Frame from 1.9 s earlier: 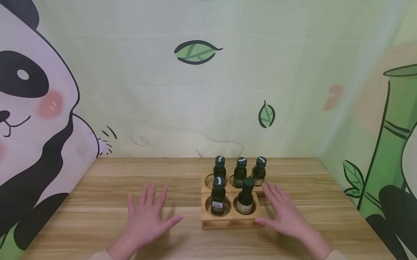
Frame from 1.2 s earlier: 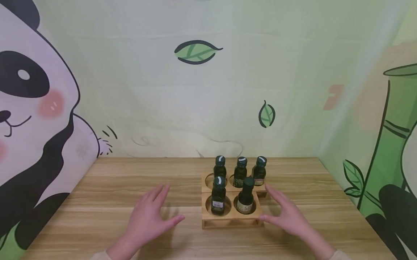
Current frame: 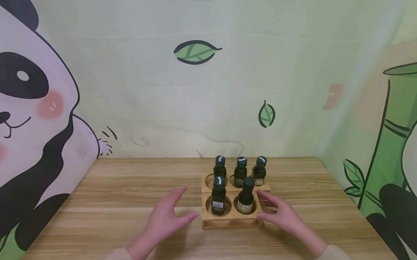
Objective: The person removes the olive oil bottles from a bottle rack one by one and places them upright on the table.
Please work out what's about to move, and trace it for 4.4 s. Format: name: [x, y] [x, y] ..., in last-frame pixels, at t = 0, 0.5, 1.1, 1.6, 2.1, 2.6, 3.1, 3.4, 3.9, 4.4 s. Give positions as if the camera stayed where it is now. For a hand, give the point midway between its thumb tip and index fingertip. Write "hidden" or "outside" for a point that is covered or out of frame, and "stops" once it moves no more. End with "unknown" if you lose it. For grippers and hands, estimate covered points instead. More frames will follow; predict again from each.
left hand: [191, 194] [198, 192] [207, 192] [211, 189] [215, 183] [217, 179] stops

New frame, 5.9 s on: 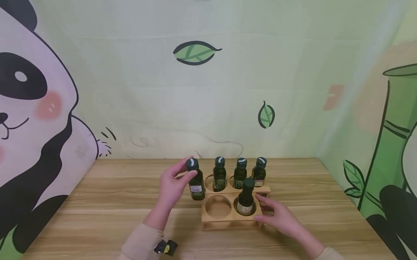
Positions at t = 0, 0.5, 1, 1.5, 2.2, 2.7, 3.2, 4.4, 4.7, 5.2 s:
dark olive oil bottle with white label: [195, 180] [183, 180] [174, 181] [169, 182] stops
left hand: [194, 161] [182, 161] [175, 164] [170, 164] [170, 165] [170, 165] [170, 164] [164, 170] [165, 172] [172, 177]

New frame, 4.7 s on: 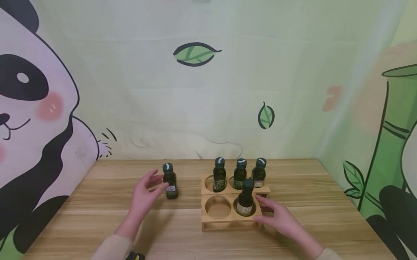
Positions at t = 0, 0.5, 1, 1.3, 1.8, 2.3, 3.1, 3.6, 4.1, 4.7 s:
left hand: [165, 172] [172, 177] [186, 183] [196, 184] [212, 184] [228, 185] [240, 184] [243, 182] stops

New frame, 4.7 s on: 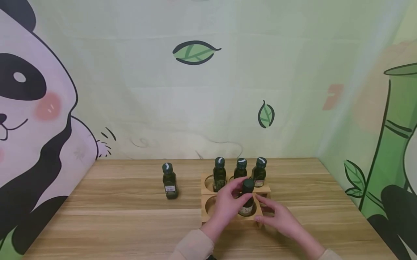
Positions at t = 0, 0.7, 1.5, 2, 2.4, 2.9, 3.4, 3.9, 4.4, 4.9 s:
round olive oil bottle with cream label: [246, 198] [246, 198] [243, 192] [232, 188] [221, 186] [208, 184] [198, 185] [184, 188] [172, 191] [159, 192]
left hand: [245, 181] [244, 180] [240, 172] [230, 169] [218, 167] [206, 166] [195, 167] [182, 170] [170, 172] [158, 173]

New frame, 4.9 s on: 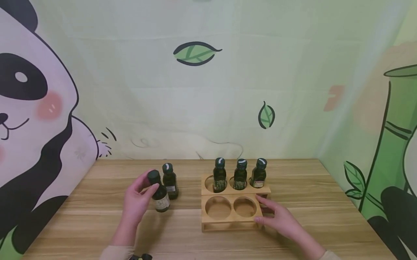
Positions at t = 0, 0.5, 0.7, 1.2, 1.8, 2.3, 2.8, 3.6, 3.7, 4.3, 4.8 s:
round olive oil bottle with cream label: [159, 192] [152, 189] [151, 187] [151, 185] [154, 184] stops
left hand: [159, 174] [152, 171] [151, 170] [152, 167] [154, 168] [155, 168] [155, 167] [153, 169] [151, 171] [150, 172] [157, 174]

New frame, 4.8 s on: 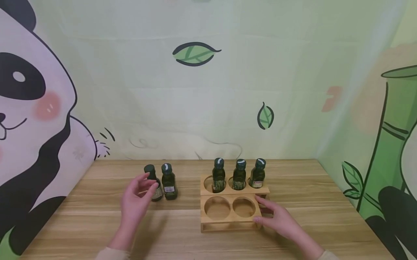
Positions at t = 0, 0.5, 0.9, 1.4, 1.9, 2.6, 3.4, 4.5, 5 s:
left hand: [156, 175] [172, 179] [186, 182] [199, 181] [208, 177] [212, 164] [217, 160] stops

